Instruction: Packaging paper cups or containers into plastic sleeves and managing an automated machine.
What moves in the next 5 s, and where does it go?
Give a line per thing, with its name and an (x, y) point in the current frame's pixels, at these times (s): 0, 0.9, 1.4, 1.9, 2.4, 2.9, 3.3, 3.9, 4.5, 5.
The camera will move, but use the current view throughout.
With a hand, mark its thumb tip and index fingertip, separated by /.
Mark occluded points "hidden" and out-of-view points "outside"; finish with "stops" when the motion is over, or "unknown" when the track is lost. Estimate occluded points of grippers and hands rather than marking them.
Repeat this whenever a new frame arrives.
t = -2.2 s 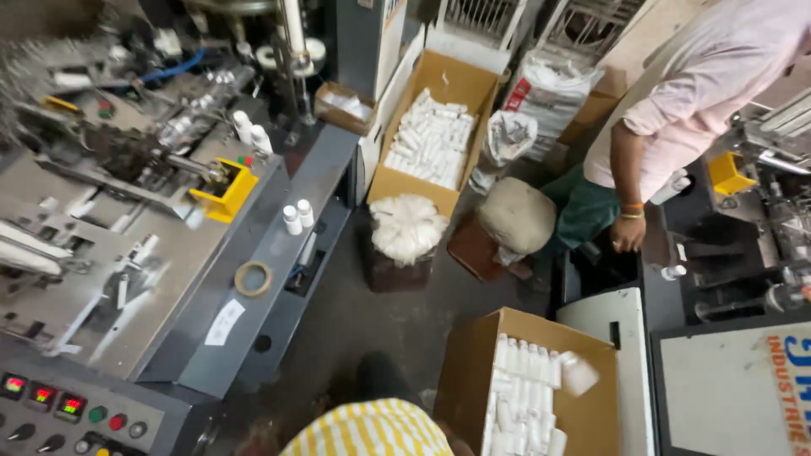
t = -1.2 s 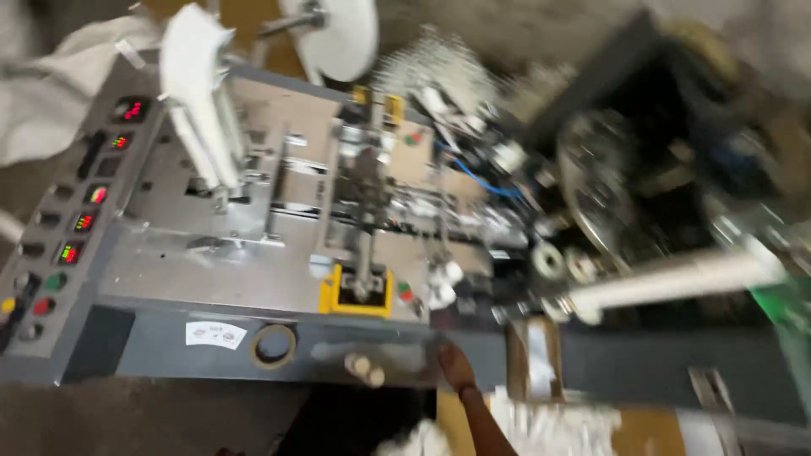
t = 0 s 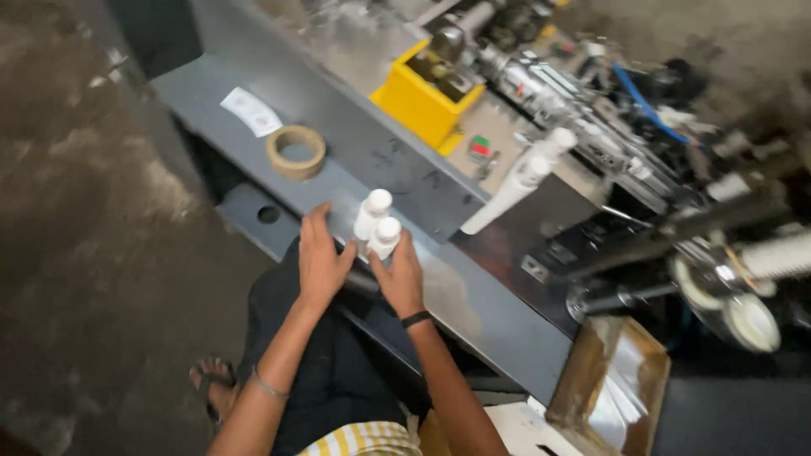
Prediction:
stack of white paper cups: (507, 196) (516, 185) (433, 217) (429, 202) (419, 235) (435, 233) (452, 231) (411, 258) (415, 266) (417, 268)
stack of white paper cups: (545, 152) (545, 152) (545, 152) (545, 152) (545, 152) (545, 152) (545, 152) (545, 152) (531, 174) (530, 217)
left hand: (354, 244)/(326, 205) (454, 264)/(433, 230) (382, 252)/(352, 234) (369, 247)/(342, 231) (389, 267)/(359, 242) (384, 260)/(361, 239) (401, 276)/(370, 248) (400, 274)/(380, 252) (411, 278)/(386, 254) (410, 279)/(388, 259)
right hand: (371, 254)/(398, 226) (509, 177)/(541, 154) (395, 222)/(413, 191) (360, 240)/(369, 208) (389, 241)/(405, 208) (380, 250)/(395, 216) (397, 249)/(415, 219) (388, 264)/(403, 235) (469, 232)/(491, 209) (466, 263)/(494, 238)

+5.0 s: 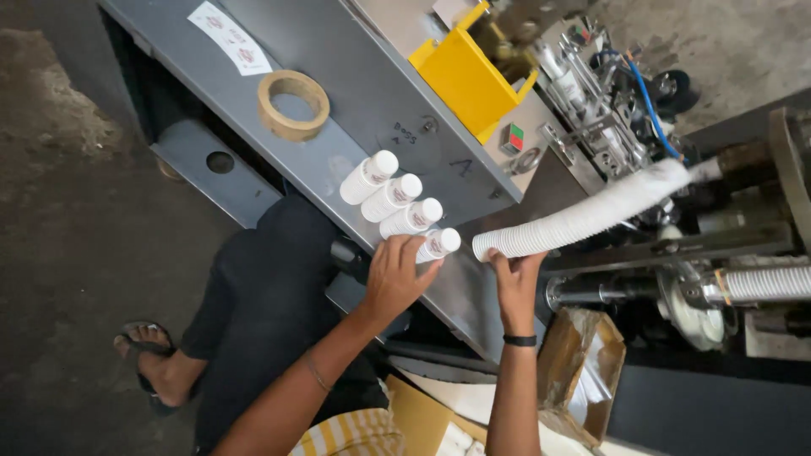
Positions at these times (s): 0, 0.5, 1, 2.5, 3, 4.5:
stack of white paper cups: (583, 218) (549, 241) (604, 265) (499, 284) (524, 279) (490, 262)
left hand: (438, 262)/(423, 238) (436, 261)/(423, 235) (461, 286)/(438, 254) (464, 308)/(457, 280) (465, 313)/(460, 287) (473, 378)/(465, 364)
right hand: (494, 250)/(528, 227) (451, 250)/(476, 211) (500, 277)/(525, 234) (470, 301)/(499, 268) (501, 284)/(534, 274) (505, 365)/(500, 360)

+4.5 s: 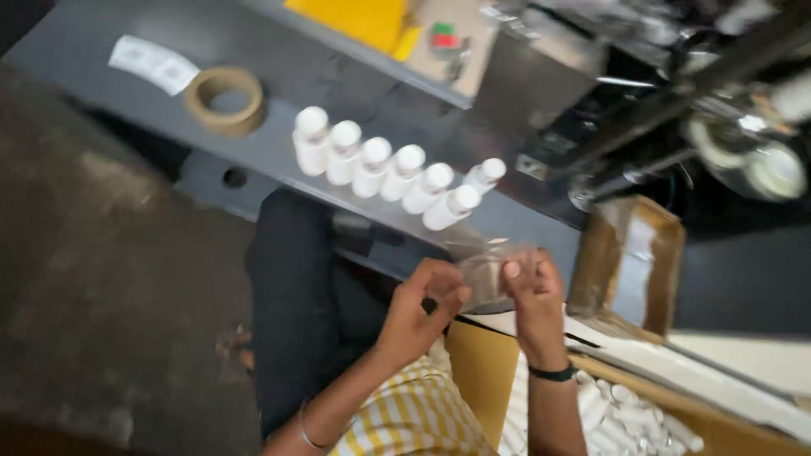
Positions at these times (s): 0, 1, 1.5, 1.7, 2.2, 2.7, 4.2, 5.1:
short stack of white paper cups: (451, 208) (451, 208) (451, 208) (451, 208) (451, 208) (451, 208) (384, 333) hidden
clear plastic sleeve: (488, 272) (325, 345) (286, 318) (325, 273) (349, 313) (374, 286) (386, 329) hidden
clear plastic sleeve: hidden hidden hidden hidden hidden hidden (429, 302) (371, 360)
left hand: (464, 292)/(456, 280) (311, 359)/(316, 354) (197, 323)/(210, 327) (283, 333)/(286, 334) (346, 328)/(337, 340) (376, 313)/(373, 316) (381, 312)/(377, 298) (345, 349)/(331, 366)
right hand: (509, 268)/(508, 264) (322, 375)/(307, 326) (377, 304)/(378, 304) (366, 294)/(380, 260) (362, 340)/(359, 333) (400, 327)/(398, 320) (417, 292)/(413, 263) (376, 380)/(387, 347)

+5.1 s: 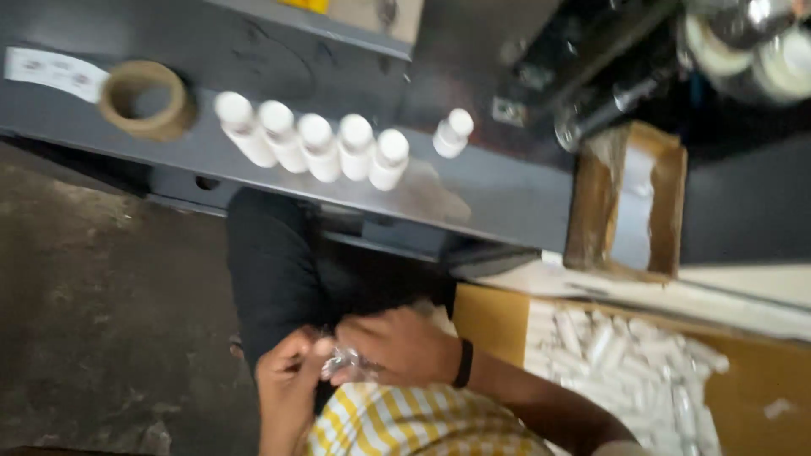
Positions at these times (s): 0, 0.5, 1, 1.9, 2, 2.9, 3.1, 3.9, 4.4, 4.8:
short stack of white paper cups: (389, 160) (389, 160) (389, 160) (383, 262) (402, 296) (344, 330) (346, 326) (347, 336) hidden hidden
clear plastic sleeve: (342, 362) (261, 336) (325, 303) (369, 290) (379, 313) (328, 335) (331, 340) (330, 349) hidden hidden
clear plastic sleeve: hidden hidden hidden (377, 356) (360, 392) (366, 340) (367, 335) (380, 324) (403, 308) (331, 335)
right hand: (345, 384)/(350, 347) (318, 360)/(324, 351) (371, 322)/(373, 311) (359, 347)/(358, 337) (330, 396)/(333, 378) (340, 345)/(327, 316) (340, 347)/(324, 312) (370, 319)/(358, 295) (407, 316)/(377, 278) (379, 290)/(380, 272)

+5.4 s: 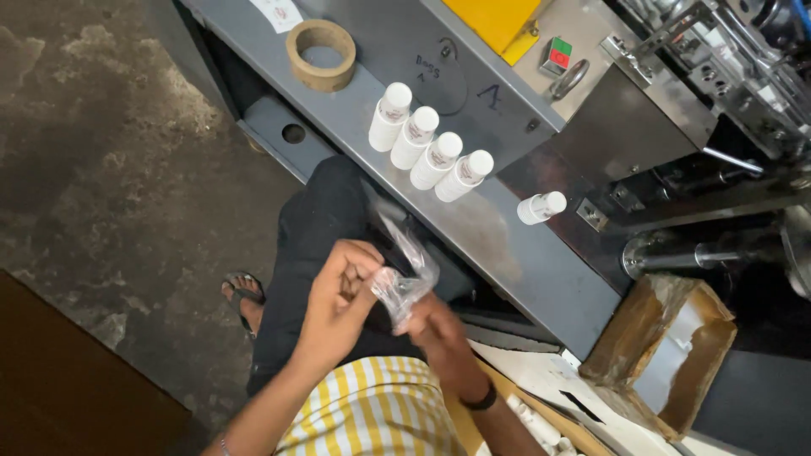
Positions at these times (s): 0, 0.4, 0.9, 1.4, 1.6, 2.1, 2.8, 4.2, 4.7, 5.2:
stack of white paper cups: (464, 176) (464, 176) (461, 202) (451, 259) (439, 249) (453, 303) (399, 316) hidden hidden hidden
clear plastic sleeve: (405, 269) (386, 260) (451, 205) (448, 262) (439, 246) (453, 303) (399, 316) hidden hidden hidden
left hand: (387, 271)/(378, 271) (400, 287)/(395, 287) (438, 240)/(451, 222) (416, 275)/(412, 267) (421, 273)/(408, 269) (408, 280)/(399, 268) (419, 285)/(423, 263) unknown
right hand: (414, 319)/(404, 320) (410, 297)/(417, 295) (467, 232)/(478, 217) (331, 336)/(344, 326) (377, 299)/(393, 280) (357, 325)/(371, 322) (414, 294)/(432, 269) outside unknown

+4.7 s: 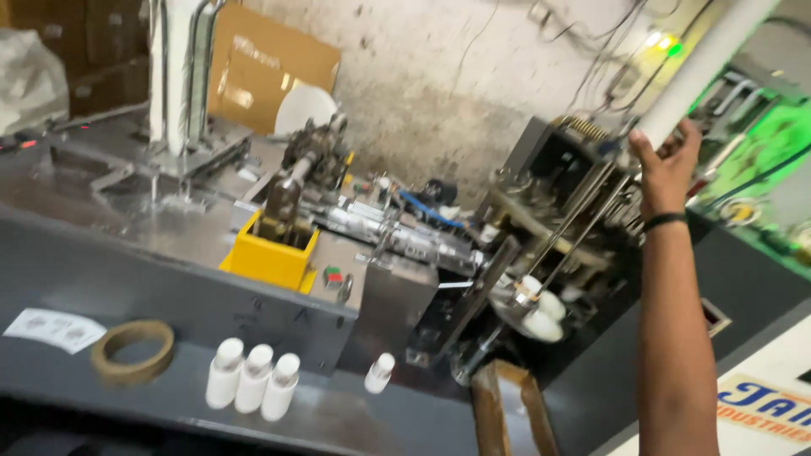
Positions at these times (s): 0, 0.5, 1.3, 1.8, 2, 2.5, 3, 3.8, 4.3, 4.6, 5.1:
long stack of white paper cups: (703, 70) (649, 140) (393, 292) (421, 371) (372, 391) outside outside outside outside outside outside
stack of white paper cups: hidden hidden hidden hidden hidden (361, 309) (284, 398) (264, 416) stops
short stack of white paper cups: hidden hidden hidden hidden hidden hidden hidden (308, 361) (313, 361) (324, 369) (337, 382)
right hand: (633, 139)/(673, 119) (518, 311)/(517, 252) (525, 360)/(531, 307) (476, 271)/(448, 257) (400, 304)/(380, 282) (337, 386)/(344, 324) (279, 419)/(293, 372) (285, 388)/(304, 347) (290, 389)/(305, 349) (324, 397)/(303, 389) (325, 403)/(340, 369)

